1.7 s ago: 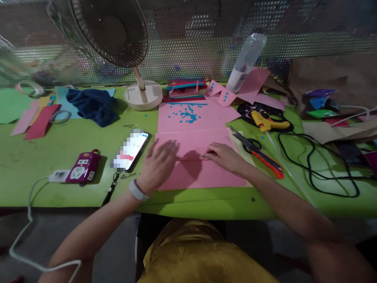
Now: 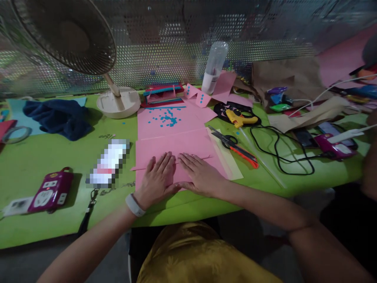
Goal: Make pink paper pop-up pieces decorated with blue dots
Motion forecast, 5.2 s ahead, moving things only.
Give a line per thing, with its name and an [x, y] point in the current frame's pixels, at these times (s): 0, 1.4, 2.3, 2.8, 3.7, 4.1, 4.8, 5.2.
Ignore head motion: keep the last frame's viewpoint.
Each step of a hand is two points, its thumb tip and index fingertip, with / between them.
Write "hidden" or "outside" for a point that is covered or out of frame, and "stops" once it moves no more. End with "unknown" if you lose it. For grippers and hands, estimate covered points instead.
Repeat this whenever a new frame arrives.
left hand: [183, 186]/[177, 158] [184, 187]/[175, 159] [175, 192]/[161, 160] [163, 197]/[148, 165] [165, 195]/[152, 165] [160, 198]/[143, 166] [169, 167]/[172, 164] [173, 163]/[174, 164]
right hand: [177, 187]/[177, 160] [180, 187]/[180, 159] [180, 187]/[180, 159] [194, 185]/[198, 156] [162, 189]/[165, 161] [198, 179]/[204, 155] [187, 162]/[184, 164] [181, 165]/[178, 159]

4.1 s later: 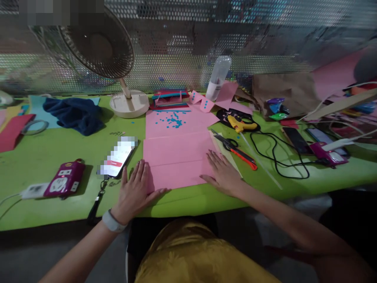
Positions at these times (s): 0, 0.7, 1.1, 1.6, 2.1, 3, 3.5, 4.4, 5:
folded pink paper piece: [178, 160] [181, 158] [182, 155] [177, 145] [183, 149] [179, 151] [182, 160] [183, 164] [184, 158]
left hand: [164, 191]/[150, 161] [174, 164]/[177, 161] [178, 160]/[179, 161] [166, 152]/[170, 152] [171, 156]/[177, 156] [173, 144]/[170, 153] [179, 152]/[169, 160] [182, 159]/[176, 161] [189, 173]/[191, 167]
right hand: [200, 177]/[207, 155] [191, 160]/[188, 162] [185, 161]/[183, 157] [210, 139]/[205, 139] [196, 153]/[190, 154] [201, 153]/[193, 141] [193, 166]/[181, 165] [188, 178]/[178, 179] [186, 165]/[186, 165]

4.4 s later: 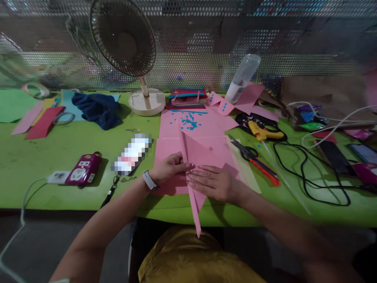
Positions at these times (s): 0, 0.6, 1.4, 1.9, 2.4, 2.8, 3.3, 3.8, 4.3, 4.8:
folded pink paper piece: [197, 170] [198, 164] [203, 170] [209, 180] [211, 180] [210, 180] [210, 180] [210, 178] [192, 150] [195, 152]
left hand: [196, 165]/[189, 165] [202, 180]/[205, 174] [205, 179]/[204, 182] [212, 188]/[208, 196] [212, 186]/[206, 198] [210, 186]/[208, 198] [210, 182]/[207, 194] [207, 179]/[199, 191] [186, 153]/[189, 161] [193, 158]/[195, 168]
right hand: [200, 186]/[189, 185] [199, 172]/[200, 172] [203, 162]/[203, 157] [200, 166]/[208, 171] [201, 164]/[208, 170] [201, 164]/[207, 170] [202, 162]/[207, 170] [203, 161]/[207, 168] [215, 154]/[203, 150] [205, 157]/[202, 159]

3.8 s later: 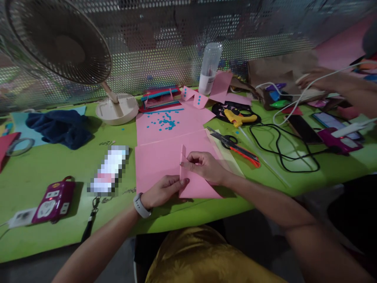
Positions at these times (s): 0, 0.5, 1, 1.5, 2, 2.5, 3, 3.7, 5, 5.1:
folded pink paper piece: [191, 178] [169, 154] [172, 155] [172, 153] [170, 151] [172, 153] [173, 153] [163, 160] [171, 161] [171, 161]
left hand: [188, 180]/[184, 193] [163, 158]/[169, 166] [170, 162]/[176, 170] [169, 162]/[176, 165] [166, 159]/[174, 162] [170, 162]/[177, 168] [171, 163]/[177, 168] [159, 158]/[173, 156] [163, 156]/[162, 163] [164, 156]/[162, 163]
right hand: [180, 163]/[187, 169] [190, 154]/[180, 151] [182, 158]/[181, 160] [193, 145]/[195, 148] [186, 151]/[183, 153] [182, 155]/[183, 167] [194, 144]/[196, 148] [190, 151]/[190, 147] [194, 166]/[173, 166] [192, 170]/[172, 172]

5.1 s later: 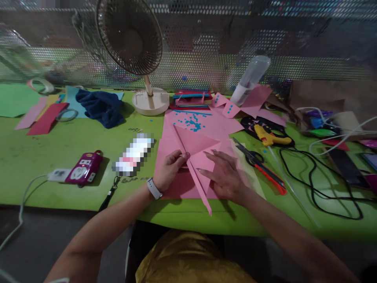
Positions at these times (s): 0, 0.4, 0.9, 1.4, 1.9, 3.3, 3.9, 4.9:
folded pink paper piece: [197, 161] [198, 162] [196, 160] [196, 158] [195, 167] [196, 152] stops
left hand: [192, 154]/[187, 161] [191, 154]/[185, 158] [188, 153]/[183, 156] [188, 154]/[185, 153] [189, 156]/[191, 152] [189, 153]/[188, 155] [188, 153]/[188, 155] unknown
right hand: [214, 176]/[197, 172] [209, 180]/[197, 179] [208, 181]/[196, 180] [205, 186]/[193, 183] [211, 165]/[214, 170] [254, 156]/[256, 159] [251, 156]/[259, 160] [250, 156]/[257, 157]

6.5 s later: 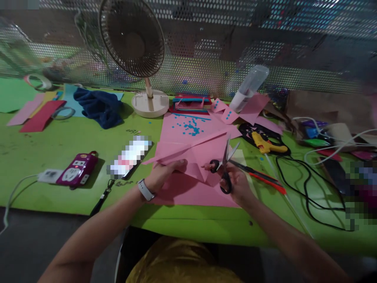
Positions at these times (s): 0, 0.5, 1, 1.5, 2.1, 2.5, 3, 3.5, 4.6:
folded pink paper piece: [193, 156] [193, 157] [180, 142] [183, 143] stops
black-handled scissors: [224, 164] [225, 164] [214, 171] [208, 180] stops
left hand: [184, 161]/[186, 166] [189, 176]/[191, 174] [178, 154]/[181, 158] [181, 156]/[182, 164] stops
right hand: [216, 181]/[213, 168] [218, 176]/[212, 169] [213, 179]/[213, 180] [202, 190]/[210, 189] [202, 191]/[211, 189] stops

